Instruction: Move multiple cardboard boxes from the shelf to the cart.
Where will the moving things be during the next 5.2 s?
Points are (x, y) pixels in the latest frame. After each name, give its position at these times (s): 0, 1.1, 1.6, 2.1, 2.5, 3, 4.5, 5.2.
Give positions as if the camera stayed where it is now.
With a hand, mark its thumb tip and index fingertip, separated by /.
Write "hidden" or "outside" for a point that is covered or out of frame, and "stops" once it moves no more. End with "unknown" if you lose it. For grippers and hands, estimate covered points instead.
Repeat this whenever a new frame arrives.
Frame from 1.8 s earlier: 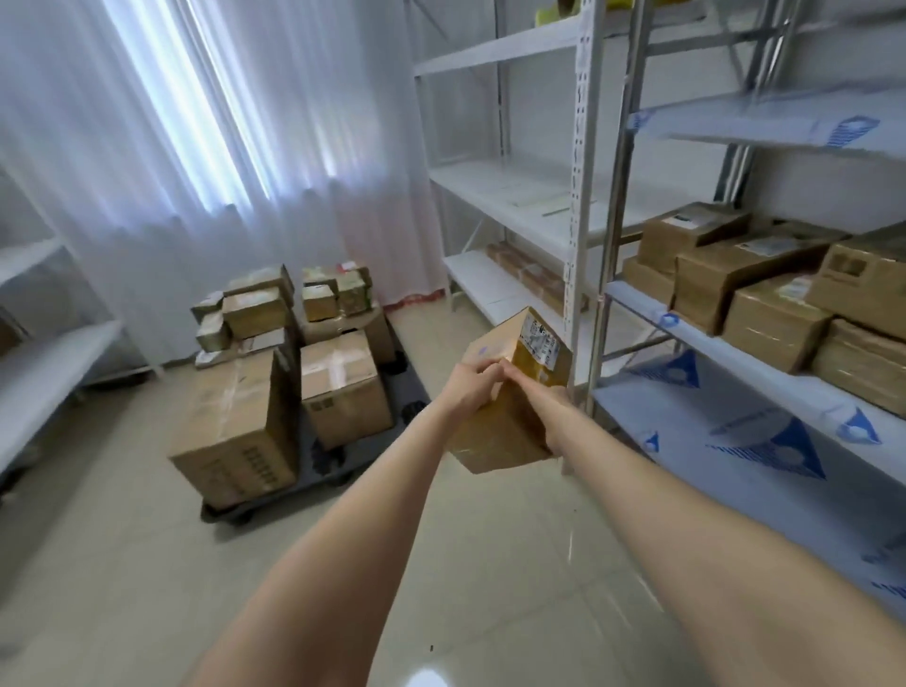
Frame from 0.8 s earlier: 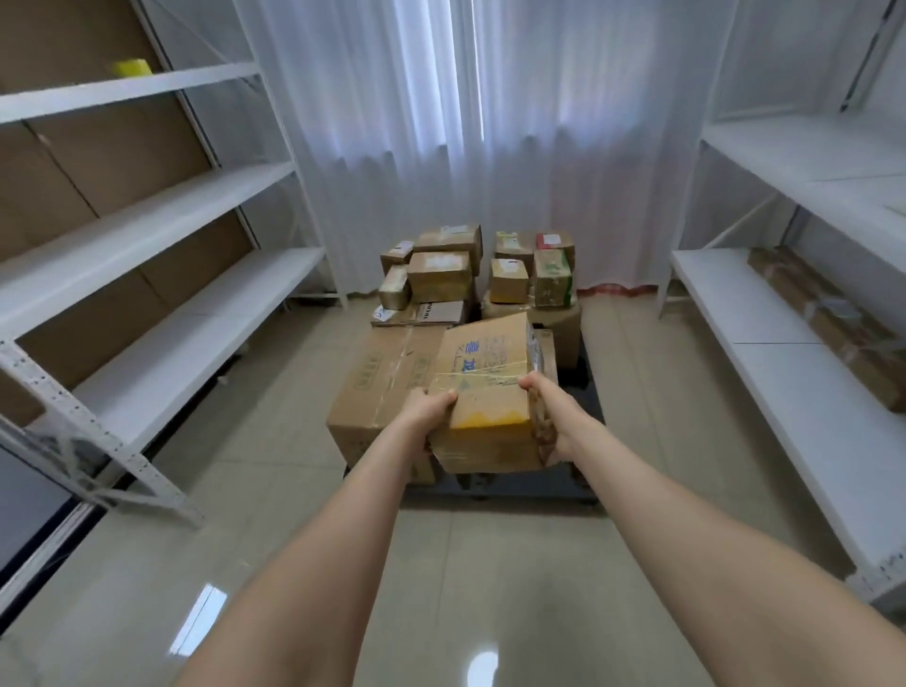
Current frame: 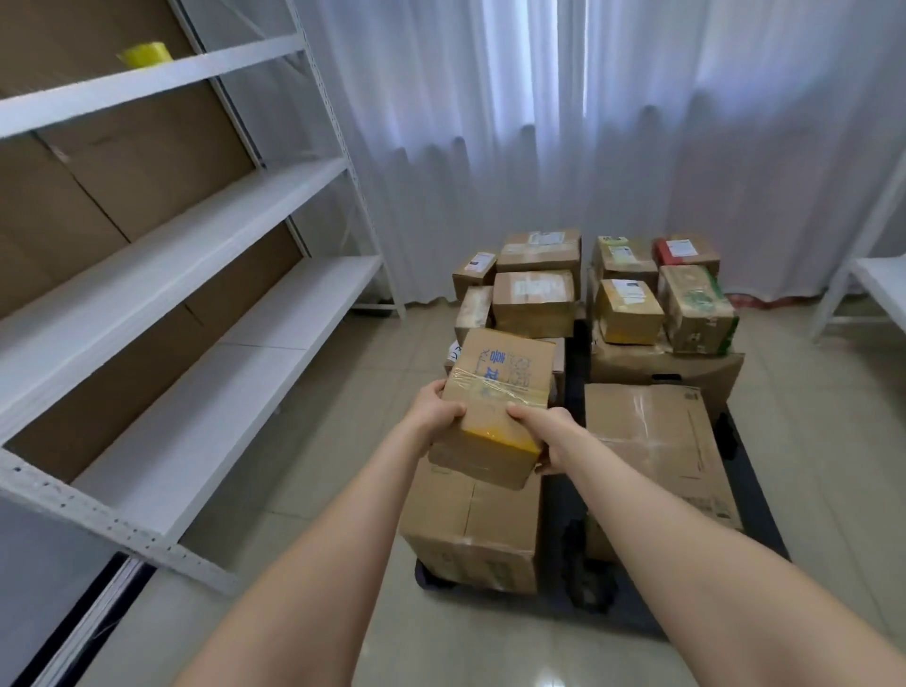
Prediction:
cardboard box with blue print and yellow tape: (495, 407) (468, 319) (506, 317) (519, 317) (517, 308) (490, 296) hidden hidden
left hand: (463, 406)/(453, 379) (451, 325)/(461, 310) (498, 320)/(509, 315) (511, 328)/(521, 324) (505, 324)/(518, 322) (508, 328)/(525, 324) unknown
right hand: (506, 407)/(526, 418) (482, 354)/(492, 353) (505, 358)/(519, 359) (510, 344)/(527, 352) (508, 337)/(532, 346) (512, 361)/(546, 370) unknown

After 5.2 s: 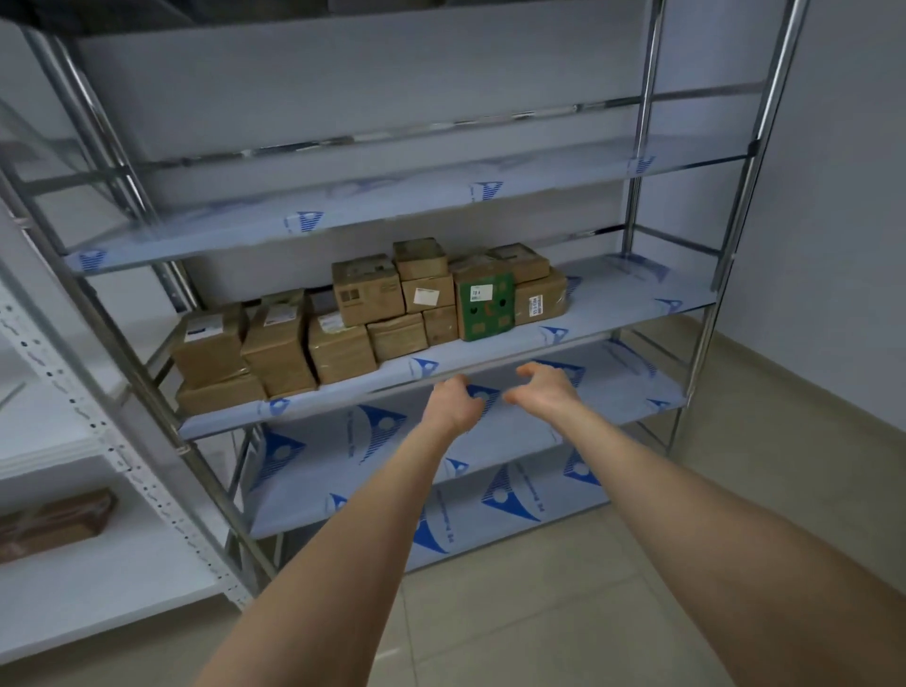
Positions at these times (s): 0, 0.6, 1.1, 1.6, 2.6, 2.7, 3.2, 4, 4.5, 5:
flat cardboard box with red-stamped label: (518, 262) (518, 262) (518, 262) (526, 256) (553, 267) (555, 265) (560, 246) (547, 302) (480, 425) (348, 632)
tape-wrapped brown box with white label: (539, 297) (539, 297) (539, 297) (554, 282) (627, 248) (627, 248) (627, 248) (627, 248) hidden hidden
left hand: (472, 401)/(465, 383) (529, 288)/(518, 283) (548, 278)/(544, 281) (540, 262)/(530, 259) (555, 267)/(547, 287) (557, 268)/(550, 284) (566, 254)/(547, 259) (542, 325)/(537, 317) (474, 495)/(447, 480) outside
right hand: (503, 397)/(516, 372) (534, 294)/(538, 290) (558, 286)/(556, 276) (570, 282)/(562, 271) (577, 249)/(587, 270) (578, 251)/(592, 267) (581, 257)/(576, 259) (541, 283)/(528, 274) (462, 396)/(438, 376) (322, 577)/(282, 548)

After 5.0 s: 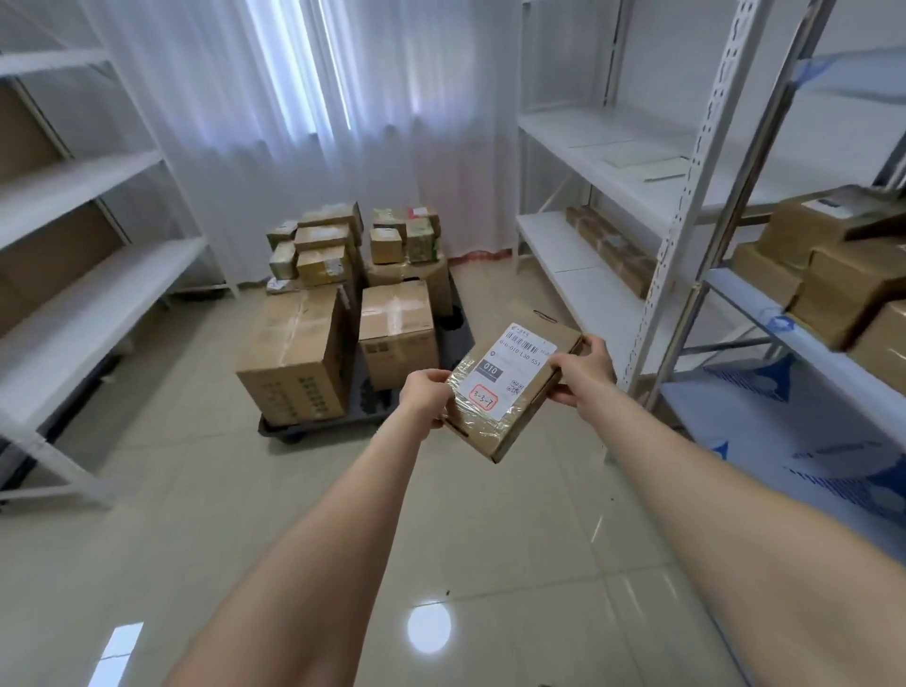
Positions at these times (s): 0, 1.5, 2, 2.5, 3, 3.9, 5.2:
flat cardboard box with red-stamped label: (510, 380) (287, 254) (292, 261) (314, 292) stops
left hand: (451, 396)/(458, 378) (255, 262)/(258, 260) (270, 257)/(268, 257) (297, 286)/(293, 289) (299, 286)/(294, 289) (347, 232)/(351, 232) (741, 368)/(764, 363)
right hand: (552, 364)/(571, 335) (305, 243)/(321, 243) (306, 260)/(320, 261) (320, 294)/(337, 295) (320, 291)/(341, 293) (360, 239)/(381, 240) (746, 404)/(828, 444)

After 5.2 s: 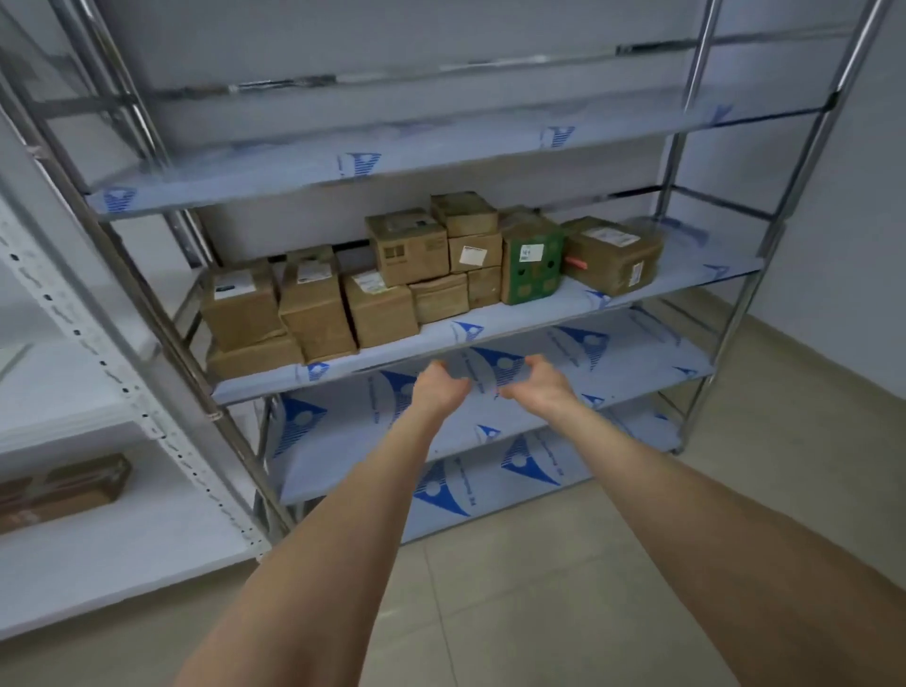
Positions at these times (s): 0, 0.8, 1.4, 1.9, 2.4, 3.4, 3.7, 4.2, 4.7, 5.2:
tape-wrapped brown box with white label: (612, 254) (612, 254) (616, 249) (632, 261) (639, 272) (613, 358) (590, 422) (514, 581) outside outside
left hand: (466, 378)/(447, 368) (644, 268)/(615, 265) (619, 237)/(596, 248) (647, 259)/(622, 270) (647, 264)/(629, 272) (635, 360)/(603, 359) (613, 432)/(581, 435) (532, 615)/(497, 656) outside outside
right hand: (501, 386)/(528, 358) (648, 270)/(652, 265) (635, 236)/(641, 225) (651, 236)/(657, 236) (665, 252)/(661, 258) (647, 335)/(627, 331) (624, 388)/(606, 390) (542, 524)/(533, 517) outside outside

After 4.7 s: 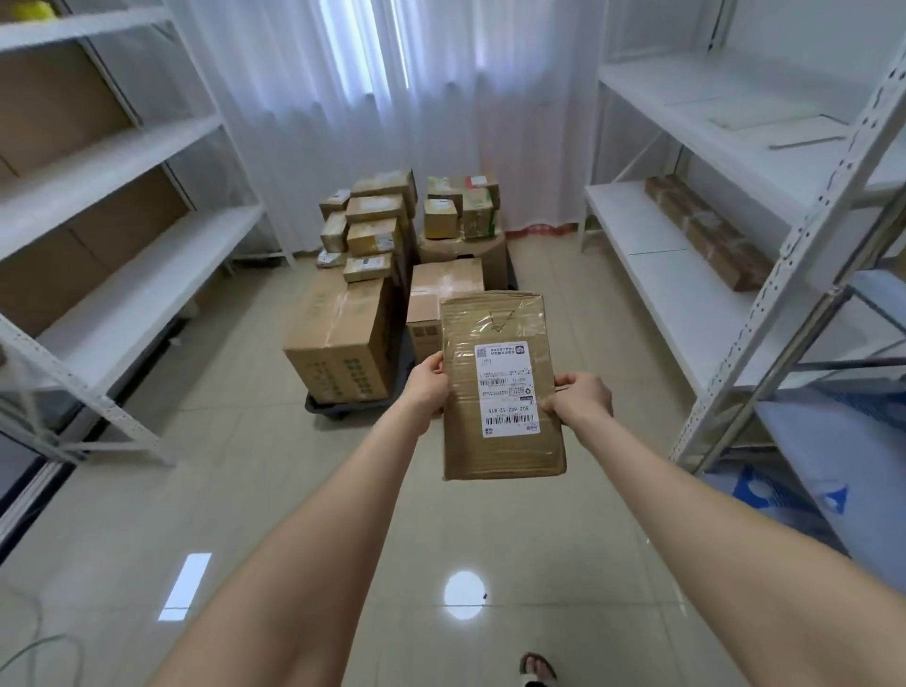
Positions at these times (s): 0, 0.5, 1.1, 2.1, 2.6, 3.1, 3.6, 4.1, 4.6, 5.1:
tape-wrapped brown box with white label: (500, 385) (420, 310) (336, 259) (308, 250) (323, 257) (324, 260) (324, 260) (324, 260) (324, 260) hidden
left hand: (464, 377)/(454, 352) (393, 296)/(390, 294) (307, 246)/(306, 244) (290, 237)/(294, 237) (307, 250)/(313, 250) (302, 232)/(304, 236) (308, 209)/(310, 211) (320, 200)/(330, 196) (360, 229)/(378, 223) (429, 317)/(456, 314)
right hand: (543, 407)/(543, 385) (451, 310)/(448, 299) (354, 255)/(355, 250) (317, 244)/(324, 244) (320, 251)/(335, 250) (320, 242)/(333, 240) (332, 216)/(345, 214) (342, 210)/(358, 206) (373, 239)/(395, 239) (454, 344)/(485, 350)

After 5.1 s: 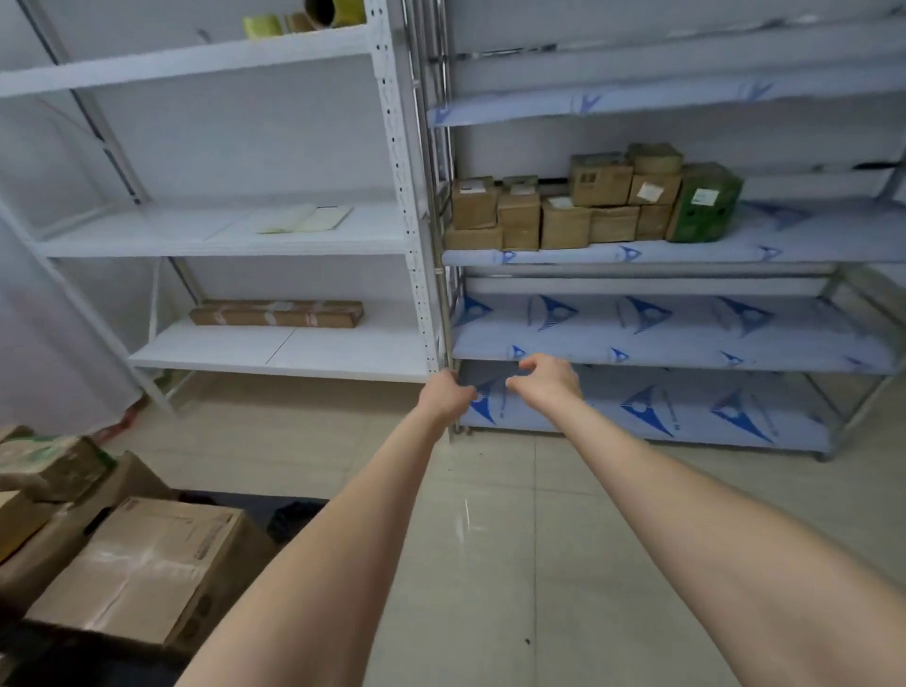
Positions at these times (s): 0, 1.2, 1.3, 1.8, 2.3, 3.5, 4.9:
cardboard box with green end: (702, 203) (702, 203) (702, 203) (701, 199) (708, 209) (736, 230) (573, 382)
left hand: (471, 394)/(463, 382) (735, 187)/(733, 190) (735, 183)/(733, 183) (708, 184)/(692, 188) (717, 177)/(713, 190) (748, 192)/(722, 197) (594, 357)/(546, 355)
right hand: (511, 380)/(518, 365) (754, 186)/(765, 179) (758, 179)/(775, 168) (733, 182)/(754, 175) (741, 178)/(753, 186) (802, 218)/(800, 220) (639, 359)/(632, 351)

